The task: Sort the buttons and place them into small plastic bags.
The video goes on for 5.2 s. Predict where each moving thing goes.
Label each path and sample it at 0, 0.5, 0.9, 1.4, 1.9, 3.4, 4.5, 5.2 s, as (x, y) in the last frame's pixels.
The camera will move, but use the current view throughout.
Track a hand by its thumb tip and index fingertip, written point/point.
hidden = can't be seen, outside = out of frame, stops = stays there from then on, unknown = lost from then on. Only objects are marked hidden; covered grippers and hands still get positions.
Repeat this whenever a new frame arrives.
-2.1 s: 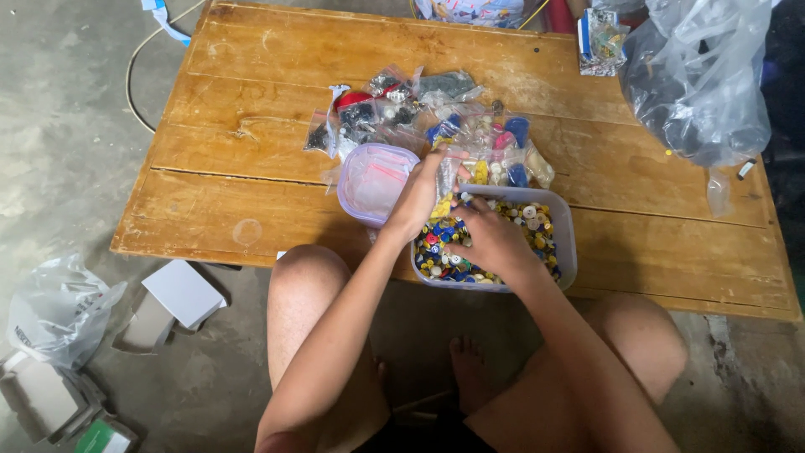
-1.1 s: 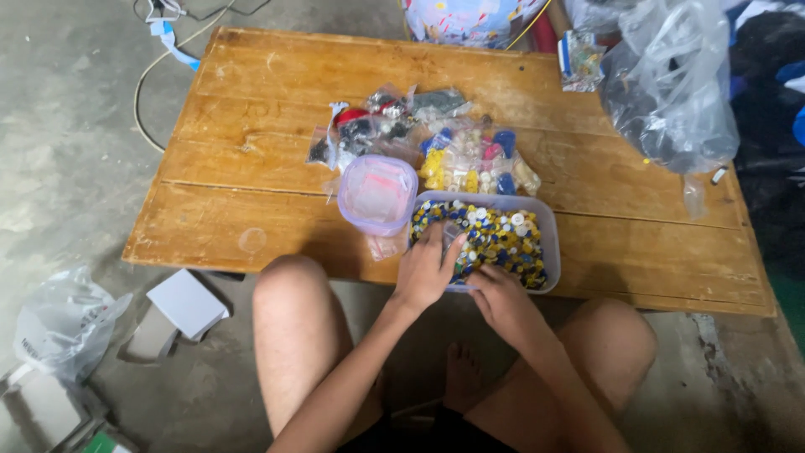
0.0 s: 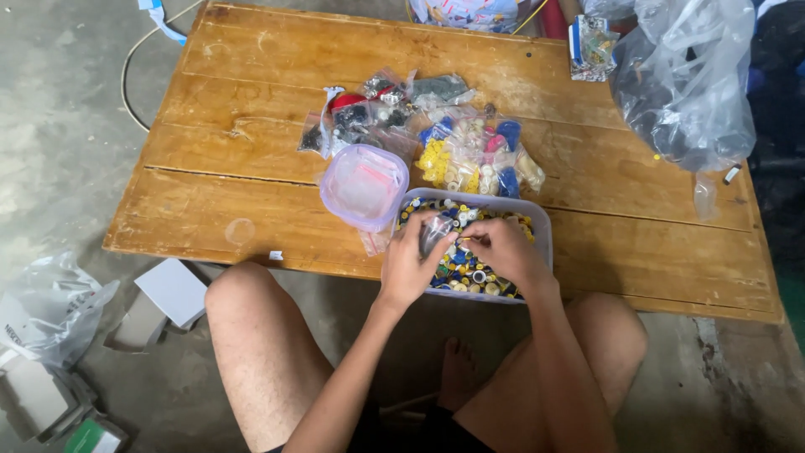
small clear plastic bag with yellow buttons: (434, 233) (430, 219) (433, 224) (439, 223) (443, 228) (442, 228) (447, 231) (451, 232)
left hand: (458, 234)/(438, 215) (436, 219)/(432, 214) (445, 220)/(432, 214) (449, 224)/(433, 214) (453, 229)/(437, 213) (455, 230)/(439, 210) (466, 240)/(442, 211) (466, 243)/(447, 214)
right hand: (463, 241)/(459, 240) (482, 232)/(473, 228) (472, 240)/(465, 229) (469, 238)/(465, 236) (469, 240)/(466, 232) (470, 235)/(476, 226) (474, 231)/(472, 221) (481, 226)/(473, 212)

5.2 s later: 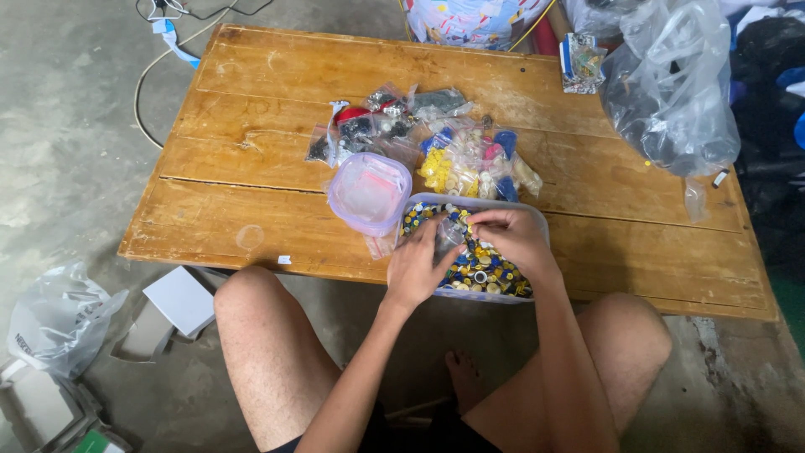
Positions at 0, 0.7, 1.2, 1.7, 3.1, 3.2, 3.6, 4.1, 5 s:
small clear plastic bag with yellow buttons: (449, 235) (448, 235) (435, 225) (431, 212) (450, 232) (448, 234) (447, 223) (443, 216) (419, 224)
left hand: (464, 246)/(445, 219) (462, 248)/(445, 225) (445, 228)/(435, 216) (435, 209)/(439, 204) (465, 243)/(456, 213) (464, 246)/(457, 216) (456, 231)/(451, 219) (441, 217)/(445, 212) (402, 203)/(435, 191)
right hand: (477, 230)/(469, 217) (457, 221)/(453, 210) (492, 219)/(488, 214) (500, 231)/(498, 226) (481, 232)/(472, 217) (480, 232)/(474, 216) (478, 233)/(475, 224) (481, 231)/(483, 223) (463, 245)/(478, 234)

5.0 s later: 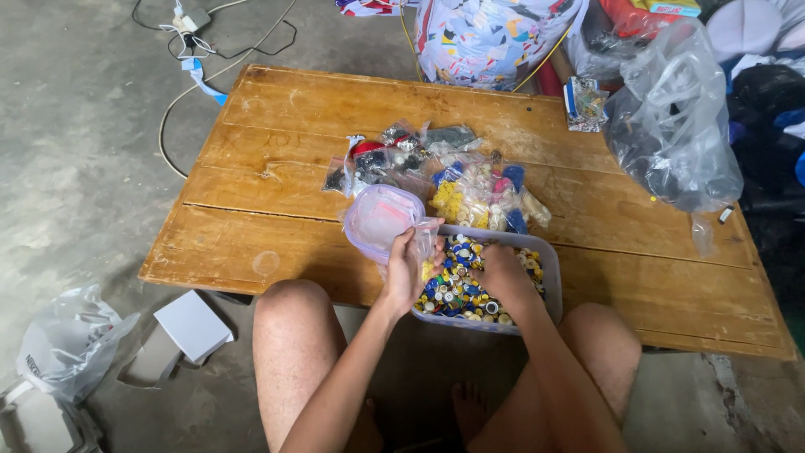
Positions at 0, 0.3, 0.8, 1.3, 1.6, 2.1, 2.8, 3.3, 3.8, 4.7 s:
small clear plastic bag with yellow buttons: (426, 249) (437, 254) (434, 250) (423, 244) (436, 243) (430, 245) (432, 238) (443, 243) (432, 251) (433, 241)
left hand: (411, 228)/(442, 218) (443, 247)/(443, 235) (417, 229)/(447, 228) (411, 225)/(436, 223) (430, 225)/(450, 238) (419, 224)/(444, 230) (425, 233)/(443, 225) (446, 249)/(449, 228) (426, 231)/(441, 217) (441, 240)/(444, 218)
right hand: (469, 271)/(483, 261) (483, 259)/(487, 248) (486, 260)/(476, 257) (471, 247)/(465, 243) (454, 261)/(456, 241) (446, 254)/(452, 246) (428, 285)/(430, 284) (471, 266)/(473, 253) (457, 261)/(457, 256) (468, 264)/(467, 264)

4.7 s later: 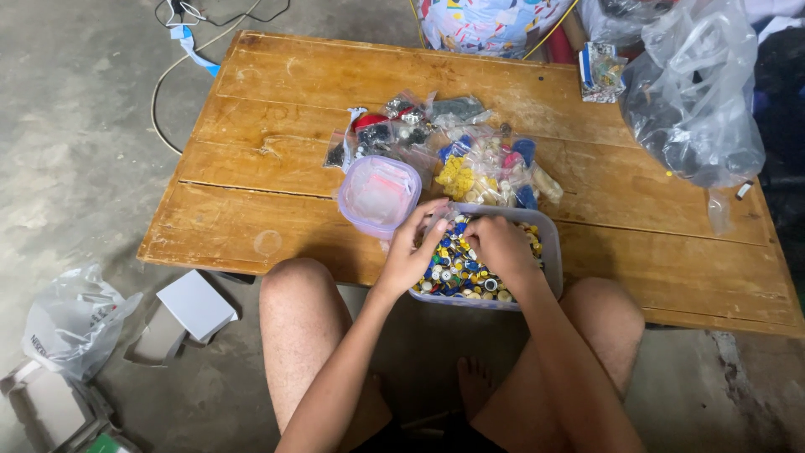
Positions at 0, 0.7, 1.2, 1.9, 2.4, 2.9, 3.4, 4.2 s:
small clear plastic bag with yellow buttons: (436, 223) (449, 226) (448, 228) (442, 221) (443, 219) (448, 223) (450, 229) (451, 230)
left hand: (444, 221)/(447, 198) (460, 240)/(455, 207) (461, 238)/(456, 205) (449, 225)/(447, 199) (450, 225)/(447, 200) (457, 232)/(447, 201) (464, 240)/(455, 206) (467, 245)/(460, 207)
right hand: (472, 245)/(470, 245) (478, 216)/(470, 212) (468, 218)/(462, 211) (477, 251)/(479, 244) (474, 242)/(472, 239) (478, 217)/(474, 211) (469, 224)/(467, 213) (469, 224)/(468, 213)

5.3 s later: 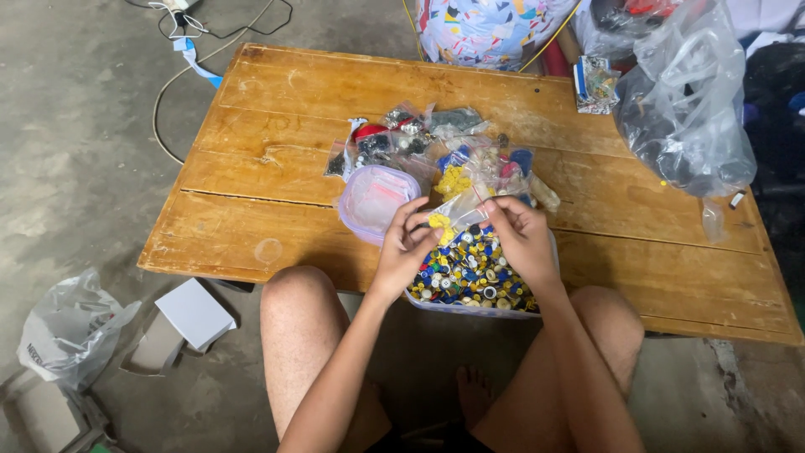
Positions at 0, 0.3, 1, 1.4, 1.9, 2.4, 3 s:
left hand: (441, 234)/(427, 200) (441, 236)/(424, 201) (448, 241)/(428, 201) (449, 240)/(434, 205) (447, 241)/(435, 212) (446, 235)/(436, 210) (456, 243)/(450, 210)
right hand: (487, 205)/(477, 209) (461, 234)/(458, 222) (458, 234)/(451, 226) (456, 235)/(451, 226) (459, 238)/(453, 230) (455, 236)/(451, 231) (459, 238)/(447, 230)

